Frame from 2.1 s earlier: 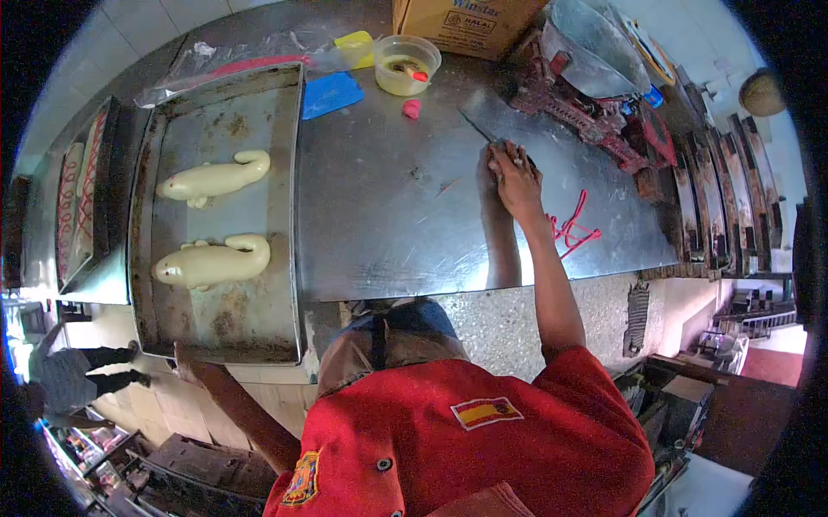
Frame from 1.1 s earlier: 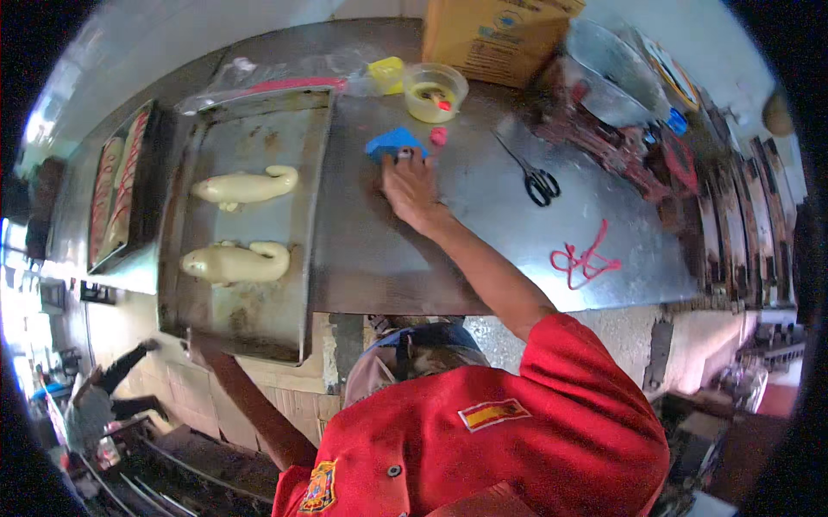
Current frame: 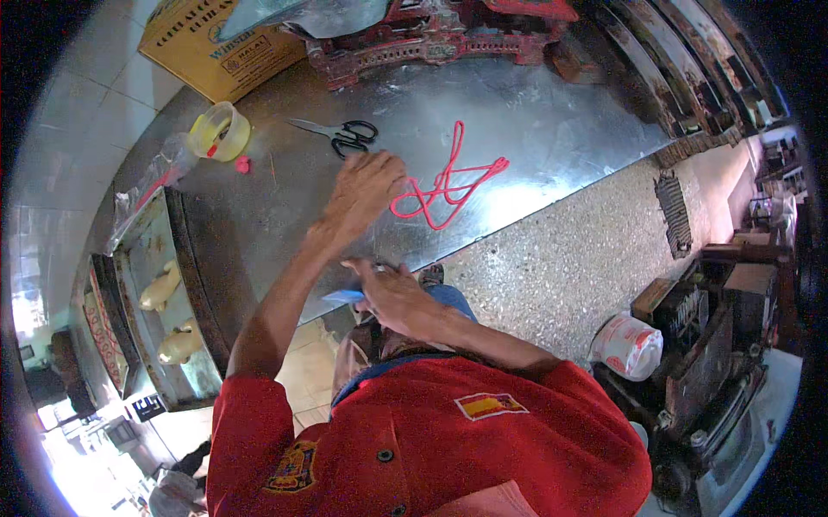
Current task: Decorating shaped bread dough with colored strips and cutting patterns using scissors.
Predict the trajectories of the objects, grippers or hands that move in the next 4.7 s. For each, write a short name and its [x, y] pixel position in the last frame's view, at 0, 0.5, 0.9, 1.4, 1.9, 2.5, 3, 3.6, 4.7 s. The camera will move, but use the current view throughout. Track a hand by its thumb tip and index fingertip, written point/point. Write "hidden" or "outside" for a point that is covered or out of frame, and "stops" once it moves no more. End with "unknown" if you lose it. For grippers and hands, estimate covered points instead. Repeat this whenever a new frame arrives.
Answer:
blue plastic dough scraper: [344, 297] [440, 251] [386, 200] [407, 138] [566, 173] [579, 157] [454, 168] [325, 216] [371, 207]
long looped red dough strand: [446, 187] [441, 186] [453, 175] [426, 198] [470, 172] [453, 183] [380, 234] [401, 202] [372, 199]
left hand: [402, 186]/[398, 174] [263, 294]/[258, 296] [271, 295]/[266, 292] [274, 291]/[270, 275] [455, 193]/[451, 183] [502, 82]/[504, 92] [176, 261]/[178, 252] [225, 269]/[225, 255] [294, 208]/[286, 198]
right hand: [362, 309]/[354, 272] [446, 243]/[449, 230] [387, 186]/[402, 179] [409, 119]/[429, 111] [584, 158]/[585, 150] [599, 143]/[595, 133] [474, 147]/[483, 134] [330, 197]/[352, 188] [381, 181]/[404, 175]

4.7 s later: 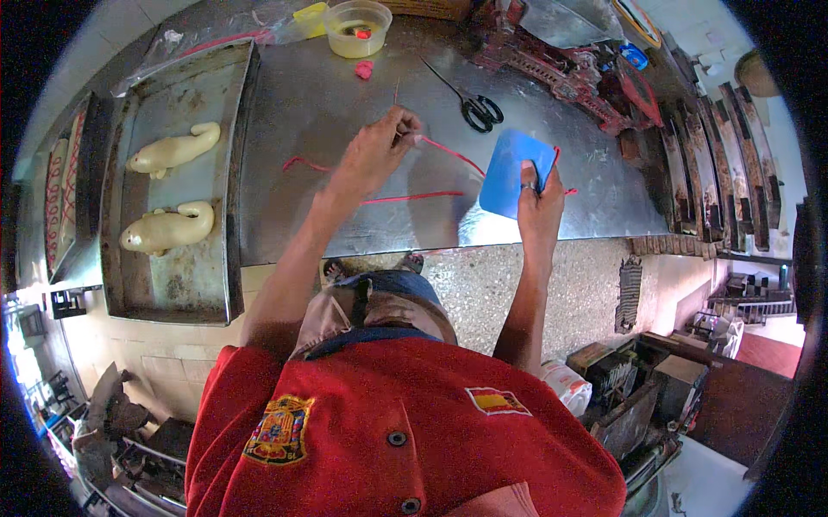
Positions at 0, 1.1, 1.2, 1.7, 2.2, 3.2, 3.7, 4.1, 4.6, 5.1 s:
blue plastic dough scraper: [516, 173] [456, 89] [448, 92] [436, 89] stops
long looped red dough strand: [476, 168] [547, 185] [547, 185] [529, 183] [548, 180] stops
short red dough strip: [411, 196] [411, 196] [411, 196] [411, 196] [398, 199] [313, 224] [325, 226] [316, 223] [316, 227] [301, 193]
long thin red dough strip: [314, 165] [333, 166] [345, 159] [348, 159] [352, 158] [361, 161] [388, 152] [389, 161] stops
left hand: [412, 137]/[408, 124] [396, 183]/[391, 154] [412, 185]/[411, 154] [414, 194]/[408, 161] [334, 213]/[328, 193] [268, 173]/[268, 166] [303, 131]/[305, 128] [323, 227]/[323, 217] [325, 227]/[321, 222] [306, 120]/[304, 114]
right hand: [529, 158]/[531, 163] [463, 77]/[476, 80] [465, 80]/[479, 81] [540, 149]/[540, 143] [460, 193]/[459, 181] [436, 169]/[440, 162] [475, 176]/[477, 171] [469, 183]/[470, 179] [466, 204]/[466, 196] [464, 203]/[465, 195]

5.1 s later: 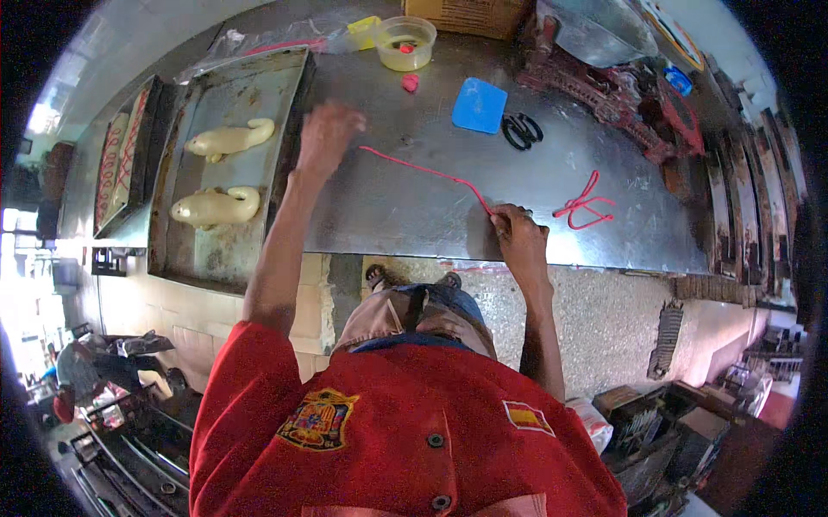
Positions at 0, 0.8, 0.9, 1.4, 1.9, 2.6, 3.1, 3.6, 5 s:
short red dough strip: [343, 190] [328, 138] stops
long thin red dough strip: [431, 171] [412, 210] [410, 211] [406, 211] [423, 194] [424, 202] [420, 190] [428, 201] [405, 193]
left hand: [356, 125]/[355, 119] [325, 238]/[329, 204] [376, 246]/[383, 211] [437, 238]/[428, 206] [426, 216]/[415, 181] [484, 247]/[478, 210] [467, 218]/[469, 183] [485, 247]/[485, 211] [464, 198]/[453, 163]
right hand: [497, 219]/[500, 212] [499, 219]/[497, 206] [489, 225]/[490, 202] [456, 246]/[475, 207] [476, 227]/[497, 187] [493, 250]/[514, 212] [497, 240]/[519, 200] [504, 259]/[520, 219] [499, 220]/[516, 179]

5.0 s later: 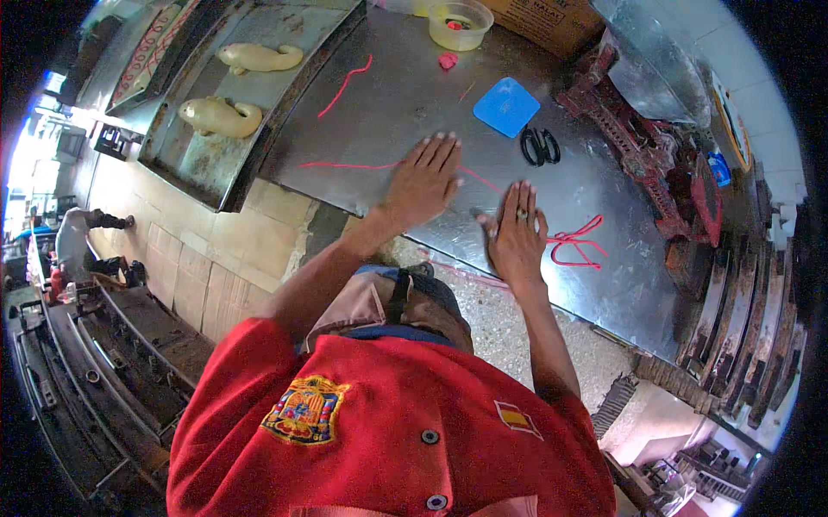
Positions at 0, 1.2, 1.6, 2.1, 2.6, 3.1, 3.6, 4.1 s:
long thin red dough strip: [399, 165] [424, 192] [419, 183] [419, 184] [406, 188] [403, 168] [378, 183] [380, 165]
left hand: [455, 191]/[457, 153] [420, 224]/[418, 185] [421, 226]/[419, 185] [423, 202]/[420, 163] [349, 195]/[353, 172] [282, 164]/[282, 159] [273, 175]/[273, 160] [229, 147]/[226, 126]
right hand: [482, 225]/[514, 191] [484, 240]/[515, 207] [438, 159]/[472, 128] [447, 137]/[475, 110] [434, 146]/[470, 123] [433, 133]/[466, 111] [383, 143]/[414, 113] [429, 148]/[460, 116]

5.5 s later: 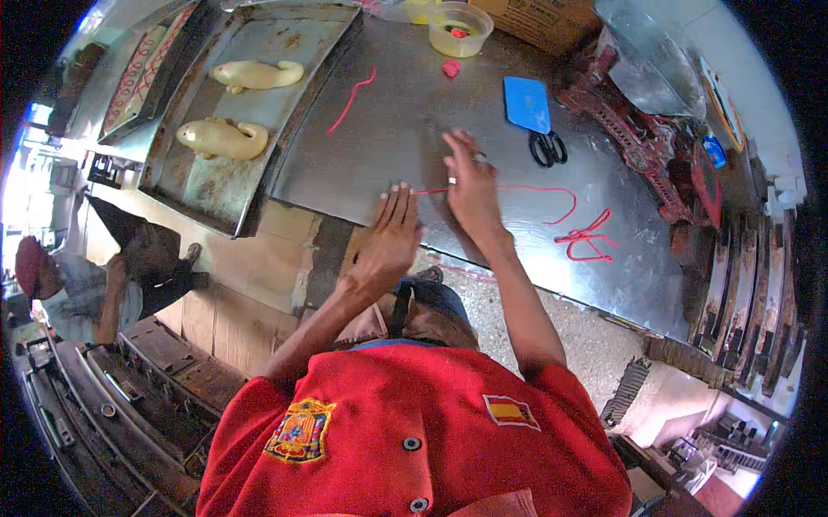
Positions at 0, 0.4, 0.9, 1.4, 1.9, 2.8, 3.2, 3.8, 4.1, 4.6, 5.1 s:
long thin red dough strip: [499, 189] [483, 193] [465, 188] [469, 180] [469, 192] [487, 181] [485, 179] [492, 191] [450, 147] [420, 195] [404, 182]
left hand: [415, 221]/[412, 188] [415, 222]/[405, 187] [403, 212]/[397, 177] [391, 210]/[386, 171] [377, 229]/[375, 189] [405, 199]/[402, 162] [386, 198]/[384, 161] [377, 184]/[375, 180] [308, 104]/[315, 105] [342, 164]/[340, 143] [469, 218]/[477, 185]
right hand: [456, 162]/[455, 138] [415, 160]/[424, 129] [395, 138]/[416, 106] [406, 134]/[427, 104] [404, 154]/[432, 126] [418, 124]/[443, 97] [404, 126]/[430, 100] [570, 216]/[581, 222] [569, 198]/[567, 199] [507, 219]/[512, 215] [472, 230]/[501, 195]

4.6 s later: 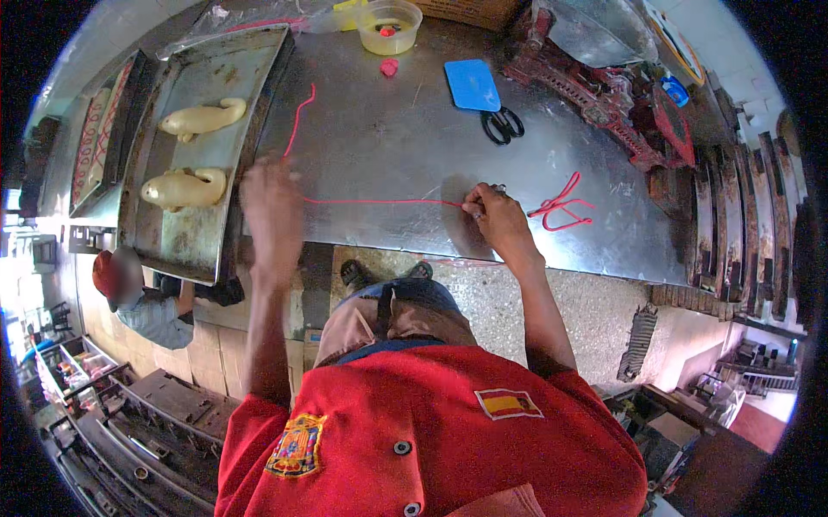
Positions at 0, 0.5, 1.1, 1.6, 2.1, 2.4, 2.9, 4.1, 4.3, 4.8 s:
long thin red dough strip: [378, 202] [360, 193] [372, 196] [378, 196] [377, 197] [380, 195] [383, 200] [404, 205] [404, 206] [378, 205]
left hand: [295, 190]/[288, 170] [432, 212]/[432, 177] [455, 235]/[461, 198] [449, 231]/[454, 197] [463, 245]/[467, 208] [483, 238]/[490, 204] [412, 236]/[401, 199] [315, 219]/[318, 191] [294, 207]/[297, 191] [269, 171]/[270, 155]
right hand: [470, 203]/[475, 198] [438, 223]/[459, 181] [455, 241]/[478, 202] [471, 243]/[492, 207] [478, 247]/[501, 210] [484, 240]/[507, 205] [481, 254]/[506, 215] [522, 236]/[526, 218] [523, 228]/[525, 219] [516, 197]/[517, 197]

